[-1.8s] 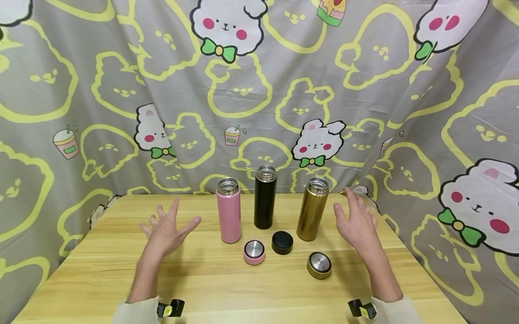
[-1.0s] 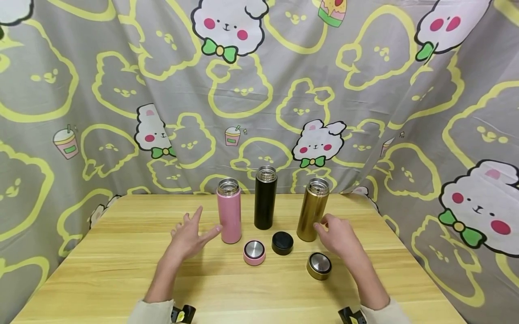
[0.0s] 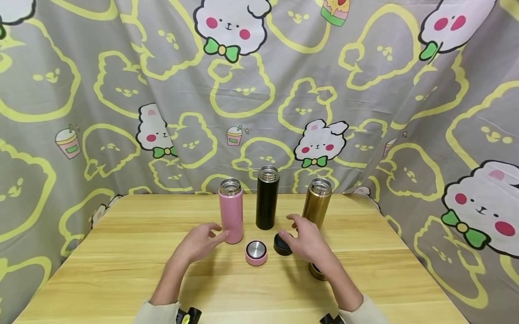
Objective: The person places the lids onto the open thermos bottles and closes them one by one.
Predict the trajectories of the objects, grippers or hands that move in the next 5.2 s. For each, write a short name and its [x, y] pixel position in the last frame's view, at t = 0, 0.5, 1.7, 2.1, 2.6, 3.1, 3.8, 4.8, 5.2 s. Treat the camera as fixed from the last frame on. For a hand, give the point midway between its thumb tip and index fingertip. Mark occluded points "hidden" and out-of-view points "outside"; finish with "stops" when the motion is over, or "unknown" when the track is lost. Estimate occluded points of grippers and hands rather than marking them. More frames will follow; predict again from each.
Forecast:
pink lid with steel top: [256, 253] [256, 253] [254, 252] [254, 252] [256, 248] [266, 235] [282, 227] stops
left hand: [224, 234] [226, 233] [211, 226] [205, 224] [201, 215] [204, 213] [215, 205] [226, 202] [233, 207]
right hand: [284, 226] [263, 224] [250, 252] [251, 256] [252, 251] [261, 238] [275, 228] stops

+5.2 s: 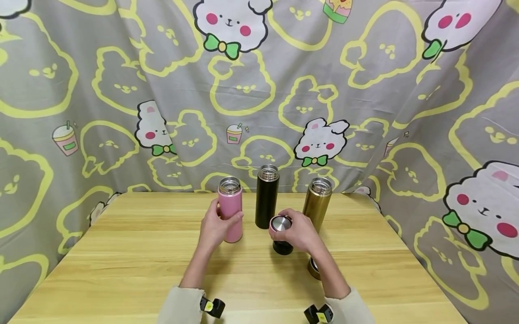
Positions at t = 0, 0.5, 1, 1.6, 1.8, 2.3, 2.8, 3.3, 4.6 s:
pink thermos bottle: [231, 212] [231, 218] [241, 228] [259, 240] stops
pink lid with steel top: [281, 226] [283, 225] [285, 223] [292, 216] [293, 214] [292, 206] [287, 197] [281, 195] [264, 203]
left hand: [232, 206] [232, 212] [244, 224] [263, 235] stops
right hand: [275, 227] [276, 226] [279, 224] [287, 214] [290, 210] [289, 203] [286, 195] [281, 194] [262, 202]

